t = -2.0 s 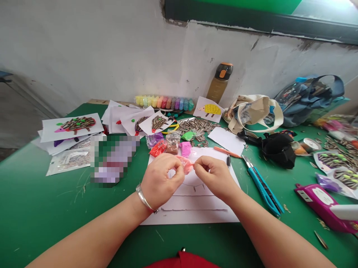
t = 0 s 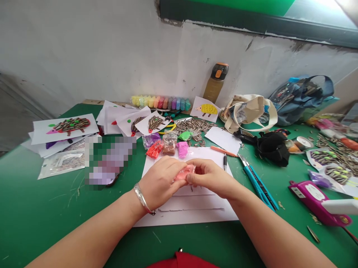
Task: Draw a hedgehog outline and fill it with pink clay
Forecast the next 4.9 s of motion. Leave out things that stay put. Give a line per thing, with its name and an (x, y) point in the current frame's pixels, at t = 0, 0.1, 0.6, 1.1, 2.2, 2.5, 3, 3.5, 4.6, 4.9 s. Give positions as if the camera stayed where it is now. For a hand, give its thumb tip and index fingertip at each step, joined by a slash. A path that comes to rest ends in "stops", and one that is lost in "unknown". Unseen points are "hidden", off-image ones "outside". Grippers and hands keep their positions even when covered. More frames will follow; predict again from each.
plastic bag of light pink clay: (184, 173) (183, 173) (183, 175) (184, 177) (169, 158) (166, 155) (166, 155) (158, 152) stops
piece of light pink clay: hidden hidden hidden hidden (207, 157) (210, 159) (219, 156) (203, 155) hidden hidden
left hand: (188, 178)/(190, 170) (188, 178)/(190, 172) (188, 178)/(192, 170) (185, 179)/(190, 178) (174, 160)/(172, 153) (171, 156)/(167, 147) (173, 159)/(168, 144) (183, 165)/(186, 165) stops
right hand: (188, 177)/(183, 174) (187, 177)/(183, 172) (186, 175)/(185, 174) (189, 178)/(187, 178) (205, 154)/(201, 151) (205, 159)/(202, 152) (215, 150)/(211, 151) (205, 157)/(199, 153) (200, 157)/(197, 152) (205, 157)/(201, 149)

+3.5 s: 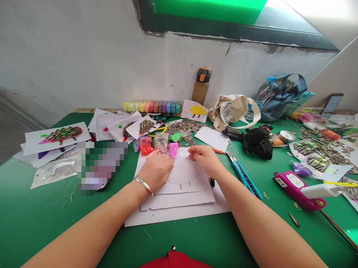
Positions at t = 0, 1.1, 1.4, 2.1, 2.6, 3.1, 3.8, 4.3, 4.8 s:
piece of light pink clay: (192, 155) hidden hidden hidden hidden hidden (211, 156) (191, 154) hidden
left hand: (172, 165)/(176, 165) (167, 162)/(171, 163) (169, 164)/(173, 163) (169, 164)/(174, 162) (169, 165)/(175, 163) (170, 164)/(175, 164) (170, 165)/(175, 163) (171, 162)/(175, 160) (162, 144)/(174, 150)
right hand: (194, 156)/(188, 153) (187, 157)/(185, 152) (191, 156)/(188, 149) (191, 155)/(190, 148) (191, 156)/(190, 149) (190, 156)/(190, 149) (212, 137)/(206, 152) (193, 152)/(192, 143) (163, 172)/(159, 150)

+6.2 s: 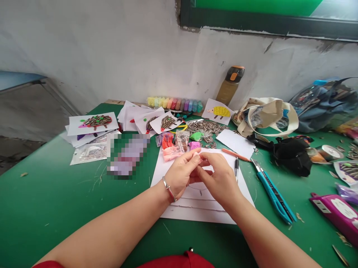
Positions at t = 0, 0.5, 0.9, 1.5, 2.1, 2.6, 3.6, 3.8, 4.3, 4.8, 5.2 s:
piece of light pink clay: (197, 156) (200, 156) (197, 157) (199, 158) (200, 159) (203, 161) (201, 161) (201, 162) (203, 159) (204, 160) (203, 156)
left hand: (203, 154)/(205, 150) (205, 153)/(204, 155) (208, 156)/(201, 160) (203, 153)/(199, 146) (208, 158)/(205, 163) (205, 153)/(208, 163) (205, 158)/(203, 166) (206, 158)/(204, 167) (205, 156)/(201, 167) (204, 156)/(204, 164) (202, 151)/(202, 161)
right hand: (197, 166)/(196, 158) (204, 161)/(199, 158) (201, 158)/(196, 161) (203, 157)/(199, 152) (204, 159)/(200, 156) (203, 159)/(200, 160) (206, 155)/(201, 160) (205, 155)/(200, 156) (210, 152)/(203, 151) (202, 159)/(202, 162) (212, 150)/(205, 153)

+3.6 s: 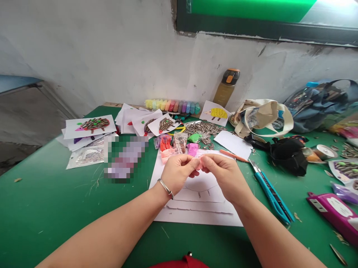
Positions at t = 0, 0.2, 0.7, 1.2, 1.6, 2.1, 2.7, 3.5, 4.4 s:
left hand: (203, 160)/(201, 168) (204, 159)/(202, 169) (203, 158)/(199, 169) (201, 157)/(202, 166) (200, 153)/(200, 162) (204, 159)/(201, 168) (201, 156)/(202, 163) (205, 159)/(200, 153) (207, 161)/(202, 167)
right hand: (203, 157)/(199, 161) (203, 157)/(198, 158) (207, 154)/(200, 152) (200, 161)/(200, 164) (209, 151)/(203, 155) (200, 160)/(201, 167) (202, 159)/(201, 169) (205, 159)/(201, 163) (205, 158)/(204, 166)

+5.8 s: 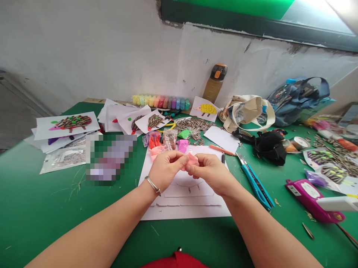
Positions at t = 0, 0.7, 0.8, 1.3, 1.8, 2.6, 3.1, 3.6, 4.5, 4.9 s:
left hand: (193, 157)/(192, 161) (192, 157)/(190, 159) (191, 157)/(188, 162) (189, 152)/(188, 154) (188, 155)/(187, 159) (191, 162)/(189, 155) (191, 161)/(190, 157) (194, 160)/(191, 161) (193, 156)/(187, 162) (191, 157)/(186, 165)
right hand: (186, 165)/(191, 171) (185, 168)/(188, 175) (185, 168)/(189, 175) (190, 158)/(193, 170) (193, 151)/(188, 152) (191, 158)/(190, 159) (191, 158)/(191, 163) (191, 159)/(192, 164) (196, 158)/(196, 162) (198, 157)/(196, 157)

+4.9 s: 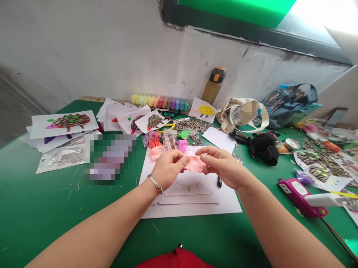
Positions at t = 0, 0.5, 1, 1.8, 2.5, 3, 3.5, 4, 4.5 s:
piece of light pink clay: (195, 163) (198, 170) (196, 164) (186, 175) stops
left hand: (192, 157)/(187, 165) (198, 166)/(195, 159) (195, 164)/(193, 157) (178, 167)/(180, 168) (177, 171)/(175, 178) (178, 176)/(181, 182) stops
right hand: (199, 157)/(196, 156) (197, 166)/(202, 173) (203, 161)/(200, 160) (190, 168)/(189, 173) (208, 165)/(200, 161) (202, 185)/(189, 182) (203, 182)/(190, 178) (203, 188)/(188, 186) (205, 188)/(193, 190)

